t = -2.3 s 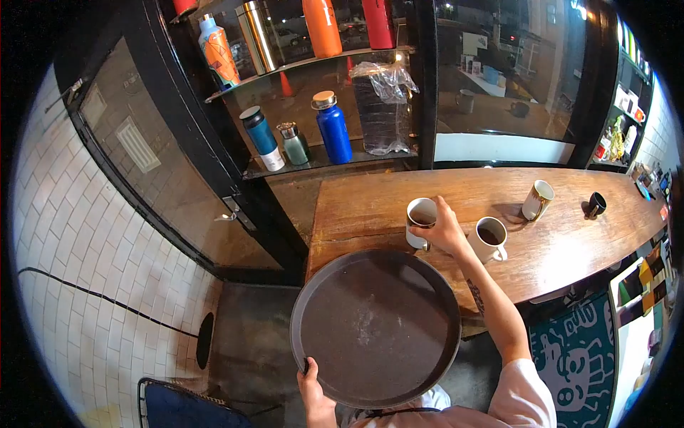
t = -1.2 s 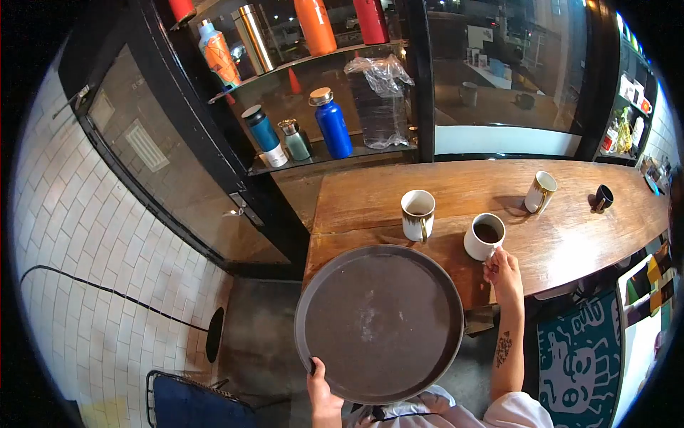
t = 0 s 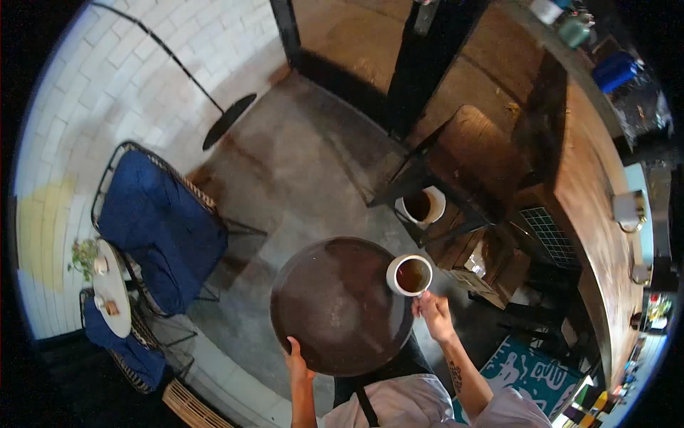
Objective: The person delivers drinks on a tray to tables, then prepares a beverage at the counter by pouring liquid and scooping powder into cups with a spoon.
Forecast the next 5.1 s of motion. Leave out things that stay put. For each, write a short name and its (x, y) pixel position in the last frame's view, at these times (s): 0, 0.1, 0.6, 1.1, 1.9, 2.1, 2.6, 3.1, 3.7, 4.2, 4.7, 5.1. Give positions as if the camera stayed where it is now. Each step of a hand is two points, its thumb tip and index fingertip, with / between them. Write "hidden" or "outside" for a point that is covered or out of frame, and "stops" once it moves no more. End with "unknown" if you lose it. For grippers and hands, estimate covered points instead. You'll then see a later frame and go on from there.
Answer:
round dark brown serving tray: (342, 306) (336, 306) (364, 309) (383, 310) (366, 305) (373, 315) outside outside outside outside outside outside
plain white mug: (409, 275) (411, 259) (429, 215) (449, 213) (434, 226) (436, 279) outside outside outside outside outside outside
left hand: (290, 336)/(293, 328) (289, 335)/(293, 332) (327, 330)/(336, 330) (341, 325)/(352, 330) (320, 317)/(330, 317) (317, 316)/(322, 315) (436, 391)/(428, 385) outside outside outside outside outside
right hand: (426, 292)/(420, 310) (425, 274)/(418, 288) (429, 217)/(427, 227) (440, 213)/(445, 215) (444, 238)/(440, 244) (441, 296)/(438, 311) outside outside outside outside outside outside

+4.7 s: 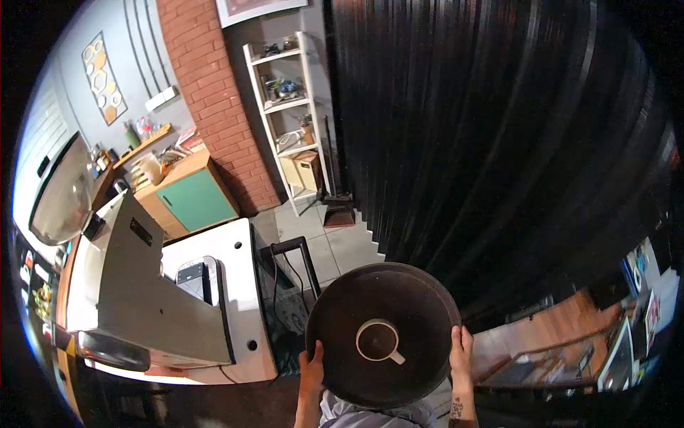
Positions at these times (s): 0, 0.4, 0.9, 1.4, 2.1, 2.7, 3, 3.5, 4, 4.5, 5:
round dark brown serving tray: (383, 335) (372, 251) (339, 188) (291, 151) (204, 171) (185, 176) (186, 174) (187, 170) stops
plain white mug: (377, 340) (368, 255) (337, 190) (288, 150) (202, 172) (182, 177) (184, 175) (188, 172) (177, 163) (138, 201) (138, 245)
left hand: (317, 340)/(316, 348) (319, 262)/(321, 277) (296, 202)/(304, 214) (263, 167)/(273, 174) (187, 186)/(194, 191) (171, 192)/(177, 198) (174, 191)/(180, 198) (174, 185)/(181, 190) (172, 188)/(177, 193) (145, 202)/(140, 212) (147, 240)/(141, 253)
right hand: (455, 327)/(457, 324) (428, 236)/(434, 243) (385, 176)/(390, 182) (315, 129)/(320, 133) (229, 152)/(234, 156) (202, 163)/(204, 163) (201, 159)/(203, 159) (190, 160)/(190, 160) (182, 163)/(183, 165) (143, 197)/(147, 194) (139, 240)/(145, 234)

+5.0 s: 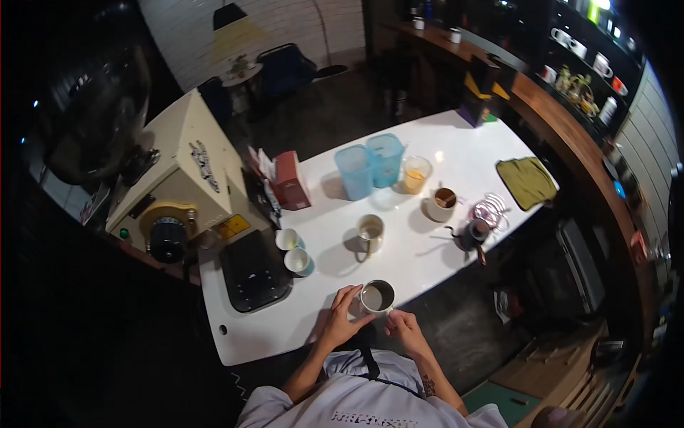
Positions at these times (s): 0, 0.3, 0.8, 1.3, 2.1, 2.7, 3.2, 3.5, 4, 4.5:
plain white mug: (376, 296) (342, 271) (329, 243) (314, 221) stops
white mug with gold handle: (370, 232) (370, 232) (370, 232) (370, 232) (371, 233) (378, 237) (386, 239) (388, 239) (408, 238) (419, 234)
left hand: (374, 317)/(362, 285) (333, 288)/(319, 267) (309, 264)/(282, 248) (308, 266)/(283, 247) (354, 257)/(346, 237) (395, 252)/(380, 230) (400, 258)/(388, 232) (400, 256)/(389, 231) (420, 254)/(411, 231) (430, 250)/(419, 226)
right hand: (392, 310)/(394, 327) (353, 284)/(354, 300) (337, 254)/(336, 269) (321, 233)/(322, 238) (371, 257)/(372, 255) (423, 286)/(415, 272) (436, 427)/(382, 366) (402, 408)/(386, 367) (455, 352)/(470, 333) (570, 261)/(562, 233)

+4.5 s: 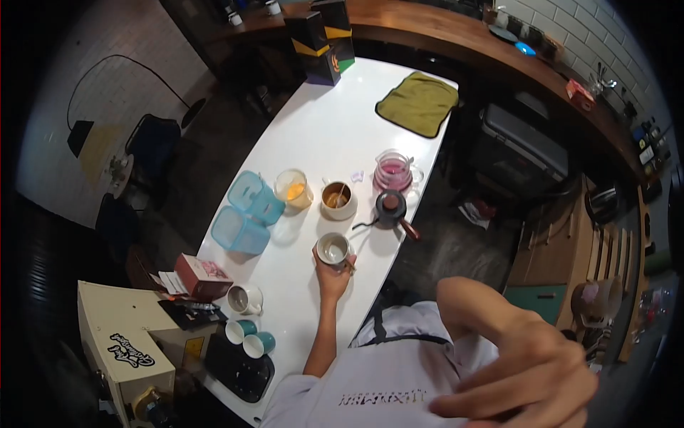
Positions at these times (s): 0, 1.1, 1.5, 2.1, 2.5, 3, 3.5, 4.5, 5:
white mug with gold handle: (333, 250) (337, 245) (338, 246) (355, 257) (383, 250) (388, 251) (385, 248) (380, 247) (329, 261)
glass coffee server with purple drink: (393, 172) (393, 172) (410, 163) (438, 190) (420, 214) (409, 212) (410, 208) (420, 206) (422, 167)
left hand: (354, 258)/(328, 243) (359, 251)/(332, 237) (357, 254)/(330, 234) (376, 273)/(350, 236) (400, 265)/(379, 228) (405, 265)/(383, 227) (404, 262)/(381, 225) (402, 260)/(377, 224) (353, 269)/(325, 242)
right hand: outside (405, 161)/(417, 177) (426, 152)/(436, 168) (453, 174)/(471, 187) (427, 216)/(443, 208) (408, 228)/(422, 213) (408, 224)/(423, 211) (427, 192)/(442, 190) (434, 154)/(446, 168)

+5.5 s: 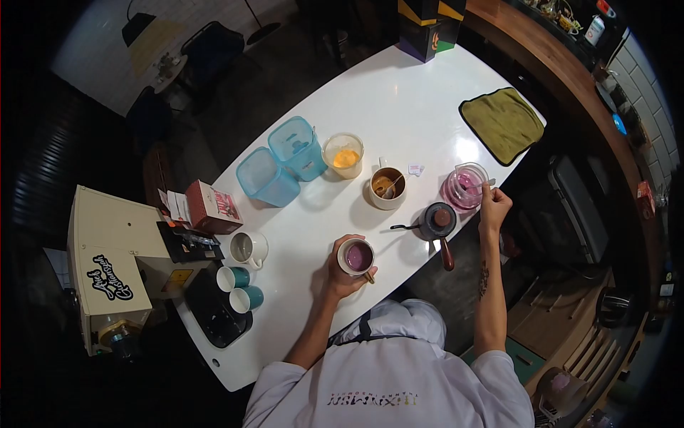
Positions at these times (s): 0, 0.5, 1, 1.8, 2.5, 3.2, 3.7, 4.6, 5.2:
round dark brown serving tray: hidden hidden outside outside (464, 414) (334, 393) (324, 370) outside outside
white mug with gold handle: (356, 258) (355, 256) (359, 259) (359, 259) (359, 259) (359, 259) (356, 261) outside (209, 421)
left hand: (376, 269)/(357, 239) (368, 279)/(349, 242) (440, 382)/(439, 378) (498, 421)/(503, 413) (417, 397)/(424, 387) (301, 414)/(307, 398) (314, 412)/(315, 394) outside outside
right hand: (485, 180)/(488, 202) (491, 214)/(505, 218) (466, 387)/(468, 388) outside (501, 410)/(495, 404) (393, 333)/(393, 314) (362, 281)/(363, 285) outside (199, 426)/(203, 423)

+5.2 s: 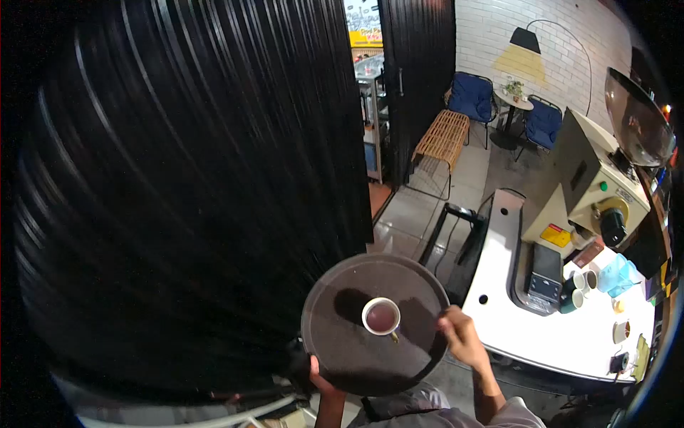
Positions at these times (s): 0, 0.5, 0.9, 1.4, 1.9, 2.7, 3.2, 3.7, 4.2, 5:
round dark brown serving tray: (375, 324) (378, 236) (410, 193) (447, 157) (488, 130) (523, 110) (533, 98) (529, 91) (516, 89) (506, 93)
white mug with gold handle: (381, 317) (380, 235) (412, 193) (449, 158) (488, 131) (525, 111) (534, 99) (529, 91) (516, 88) (506, 90)
left hand: (312, 358)/(326, 343) (315, 235)/(332, 233) (369, 177)/(375, 184) (427, 131)/(424, 143) (466, 115)/(460, 124) (508, 96)/(502, 104) (516, 90)/(511, 98) (515, 85)/(513, 91) (506, 79)/(503, 85) (500, 83)/(497, 88)
right hand: (441, 322)/(440, 325) (436, 232)/(434, 232) (454, 206)/(455, 208) (479, 181)/(481, 187) (516, 139)/(517, 143) (543, 118)/(545, 125) (549, 99)/(550, 103) (543, 94)/(544, 97) (535, 92)/(534, 94) (520, 99)/(524, 97)

